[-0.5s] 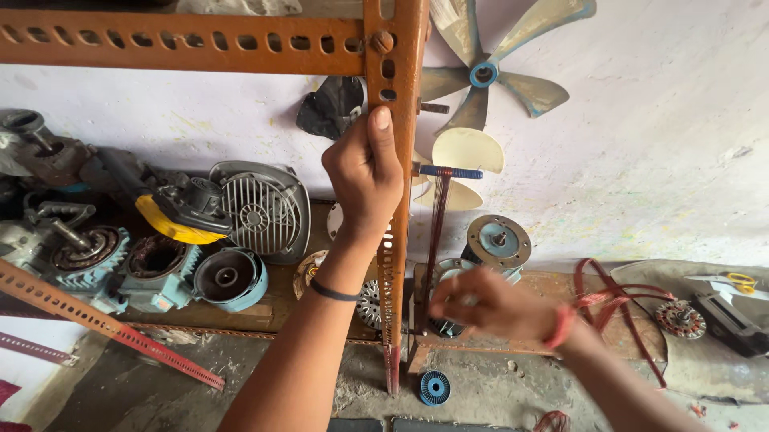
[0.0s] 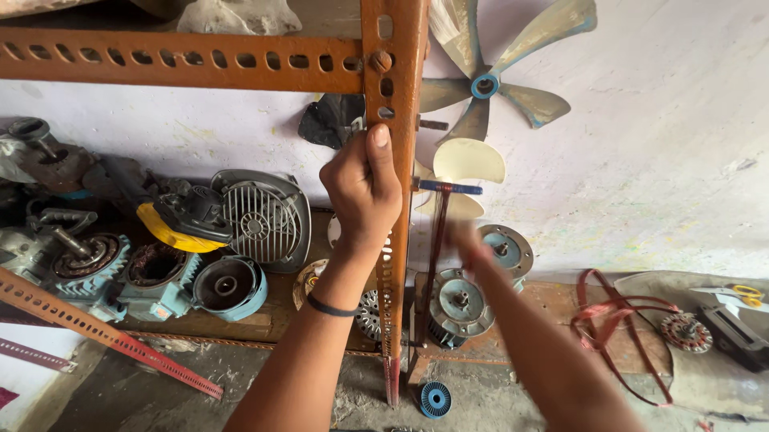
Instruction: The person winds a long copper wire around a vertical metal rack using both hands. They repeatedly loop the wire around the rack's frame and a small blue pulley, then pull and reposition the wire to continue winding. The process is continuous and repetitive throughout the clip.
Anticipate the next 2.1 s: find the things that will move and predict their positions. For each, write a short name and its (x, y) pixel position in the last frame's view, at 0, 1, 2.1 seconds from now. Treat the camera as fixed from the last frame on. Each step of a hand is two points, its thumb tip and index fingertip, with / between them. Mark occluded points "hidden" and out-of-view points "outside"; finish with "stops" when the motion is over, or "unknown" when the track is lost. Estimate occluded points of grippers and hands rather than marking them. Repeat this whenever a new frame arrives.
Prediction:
right hand: (439, 235)/(436, 236) (453, 168)/(448, 168) (457, 151)/(462, 153)

